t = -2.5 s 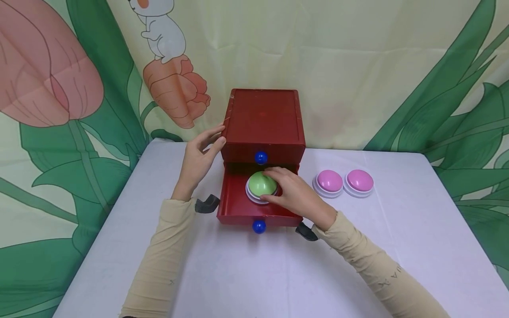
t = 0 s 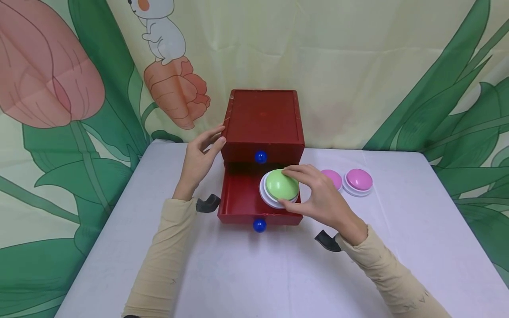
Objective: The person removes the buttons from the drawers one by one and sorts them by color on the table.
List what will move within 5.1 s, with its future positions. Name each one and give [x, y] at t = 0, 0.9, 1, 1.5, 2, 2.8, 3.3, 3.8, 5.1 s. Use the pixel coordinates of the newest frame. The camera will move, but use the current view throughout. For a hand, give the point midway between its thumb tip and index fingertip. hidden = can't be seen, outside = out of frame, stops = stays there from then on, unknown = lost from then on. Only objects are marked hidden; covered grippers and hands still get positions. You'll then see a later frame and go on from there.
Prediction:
green button with white base: [280, 188] [303, 189] [305, 188] [314, 189] [325, 191] [333, 201] [335, 206] [336, 209] [336, 211]
right hand: [284, 189] [308, 190] [311, 191] [319, 192] [330, 192] [338, 200] [338, 205] stops

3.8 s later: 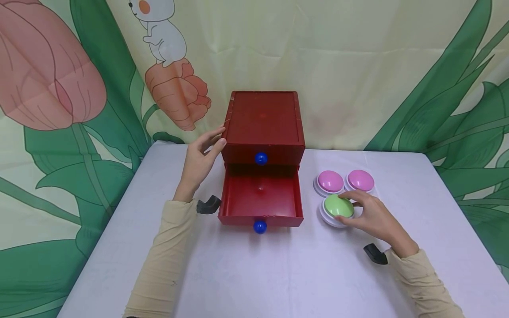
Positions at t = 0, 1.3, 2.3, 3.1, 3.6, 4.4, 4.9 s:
right hand: [340, 209] [341, 208] [328, 201] [317, 204] [307, 208] [291, 222] [279, 231]

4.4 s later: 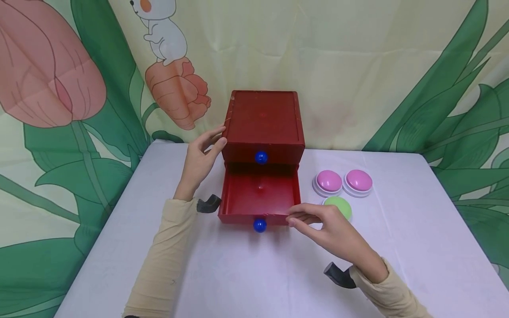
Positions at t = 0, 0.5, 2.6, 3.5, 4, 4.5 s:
right hand: [291, 221] [279, 229] [261, 227] [261, 222] [261, 218] [262, 216]

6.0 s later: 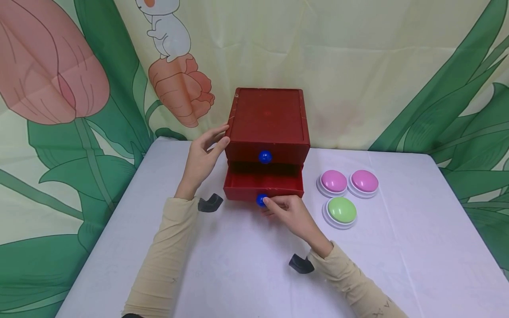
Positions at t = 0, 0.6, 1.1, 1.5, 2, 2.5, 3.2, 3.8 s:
red drawer with blue knob: [264, 184] [264, 180] [264, 179] [264, 177] [265, 176] [265, 174] stops
right hand: [264, 204] [264, 199] [264, 194] [265, 190] [265, 186] [265, 182] [266, 177] [268, 179]

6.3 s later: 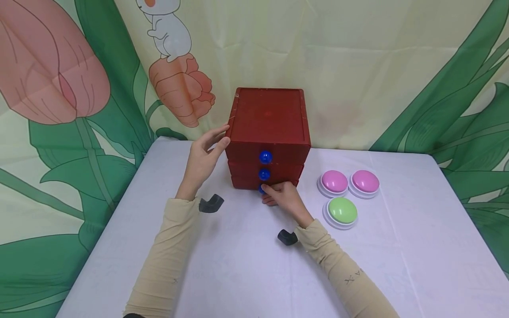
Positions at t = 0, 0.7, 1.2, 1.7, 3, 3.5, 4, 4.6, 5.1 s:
red drawer with blue knob: [264, 184] [264, 185] [264, 187] [264, 189] [263, 194] [263, 196] [262, 198] [263, 201] [263, 203]
right hand: [265, 192] [264, 197] [264, 200] [264, 203] [263, 214] [263, 218] [262, 222] [261, 228] [262, 232]

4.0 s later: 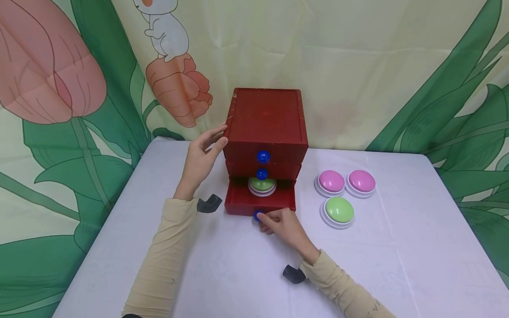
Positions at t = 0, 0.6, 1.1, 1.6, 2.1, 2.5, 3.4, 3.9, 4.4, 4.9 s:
right hand: [260, 222] [259, 227] [260, 232] [259, 236] [259, 239] [262, 238] [266, 222] [266, 204] [264, 197] [262, 194]

